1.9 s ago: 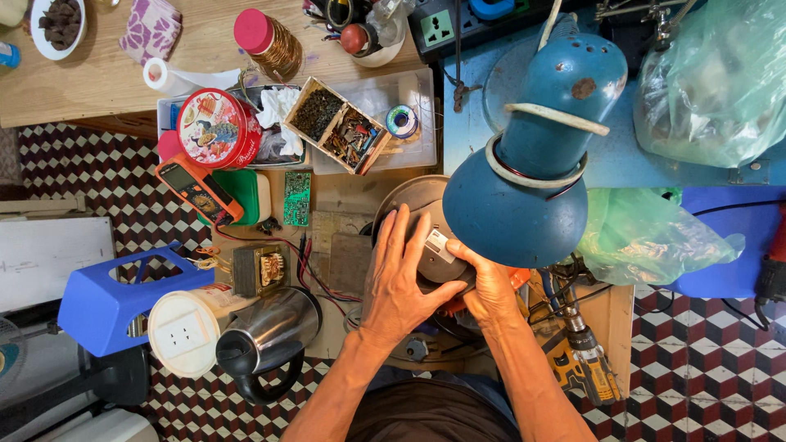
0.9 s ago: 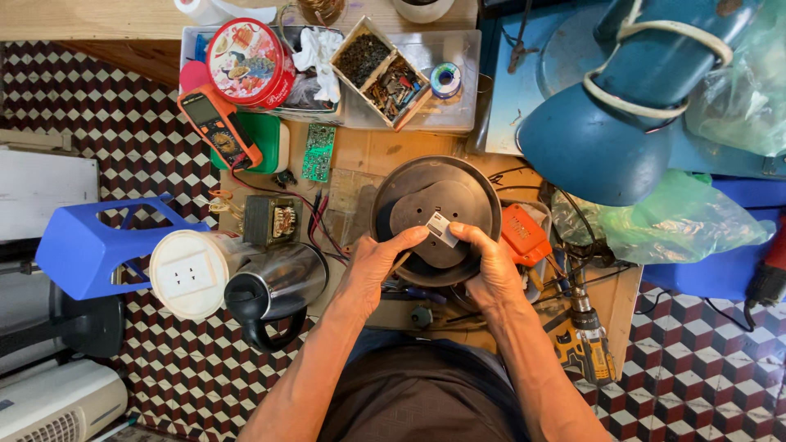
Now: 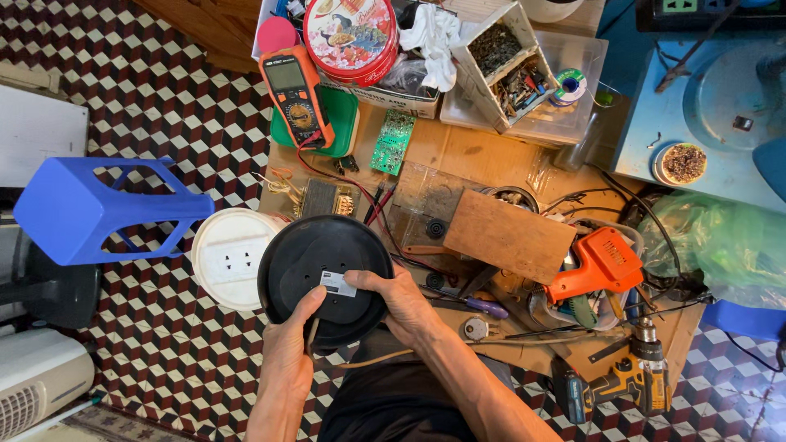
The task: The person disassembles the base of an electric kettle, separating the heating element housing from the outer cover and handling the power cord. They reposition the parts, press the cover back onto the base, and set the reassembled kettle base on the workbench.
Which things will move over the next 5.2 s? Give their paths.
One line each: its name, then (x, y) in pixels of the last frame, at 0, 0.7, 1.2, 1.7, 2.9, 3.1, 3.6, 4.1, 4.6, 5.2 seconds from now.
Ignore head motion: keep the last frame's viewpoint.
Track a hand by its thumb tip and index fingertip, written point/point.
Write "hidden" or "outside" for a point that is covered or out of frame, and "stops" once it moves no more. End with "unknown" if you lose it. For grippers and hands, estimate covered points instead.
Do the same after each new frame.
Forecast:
round black kettle base with cord: (325, 281) (248, 276) (307, 235) (335, 221) (381, 226) (358, 207) (331, 220) (320, 216) (343, 229) (357, 232)
flat brown wooden block: (508, 237) (508, 237) (510, 235) (571, 214) (515, 231) (515, 231) (520, 219) (475, 302) (468, 280) (462, 267)
tin can with white scraps: (511, 201) (511, 201) (511, 201) (511, 201) (511, 201) (511, 201) (511, 201) (511, 201) (511, 201) (517, 236)
left hand: (318, 293)/(315, 292) (240, 293)/(247, 285) (296, 251)/(307, 244) (326, 238)/(330, 228) (374, 242)/(372, 228) (352, 229)/(346, 214) (319, 243)/(323, 225) (309, 238)/(316, 222) (333, 248)/(336, 235) (348, 248)/(347, 242)
right hand: (350, 277)/(348, 258) (421, 271)/(418, 265) (489, 279)/(530, 213) (540, 254)/(612, 210) (495, 292)/(506, 276) (498, 270)/(533, 245) (550, 255)/(535, 250) (505, 335)/(499, 334) (494, 301)/(502, 292) (514, 246)/(523, 236)

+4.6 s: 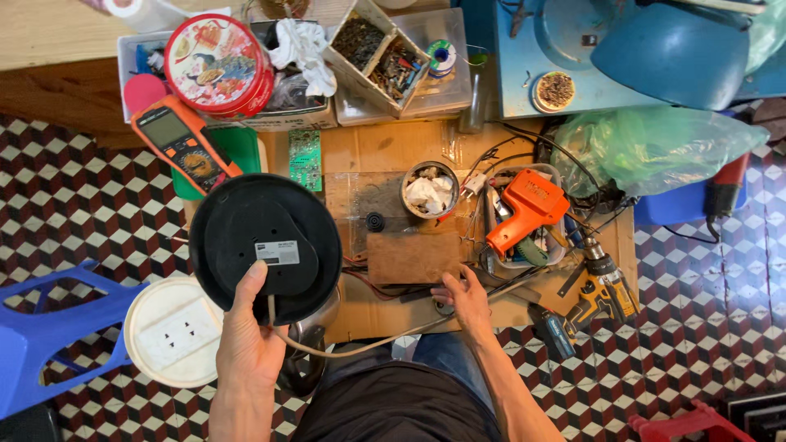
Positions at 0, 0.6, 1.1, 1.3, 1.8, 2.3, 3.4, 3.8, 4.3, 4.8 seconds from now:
round black kettle base with cord: (265, 249) (284, 248) (216, 286) (170, 307) (159, 317) (179, 380) (206, 365) (191, 378) (204, 378) (220, 362)
flat brown wooden block: (414, 258) (400, 246) (400, 246) (400, 246) (400, 246) (400, 246) (400, 246) (400, 246) (388, 237) (324, 310)
tin can with white scraps: (430, 192) (432, 197) (427, 145) (428, 145) (415, 129) stops
steel kettle with black lid and handle: (309, 344) (309, 344) (309, 344) (309, 344) (309, 344) (281, 303) (312, 146) (308, 156) (316, 169) (316, 169)
left hand: (258, 269)/(264, 259) (278, 265)/(279, 263) (212, 309)/(218, 295) (167, 330)/(177, 314) (156, 341)/(171, 325) (174, 407)/(194, 385) (204, 391)/(218, 377) (194, 401)/(201, 387) (207, 408)/(212, 391) (219, 386)/(223, 368)
right hand: (445, 268)/(451, 258) (439, 210)/(447, 198) (446, 164)/(439, 162) (445, 156)/(441, 164) (352, 246)/(358, 233) (283, 372)/(290, 361) (383, 172)/(381, 163) (388, 167)/(396, 141) (405, 266)/(387, 206) (336, 337)/(325, 284)

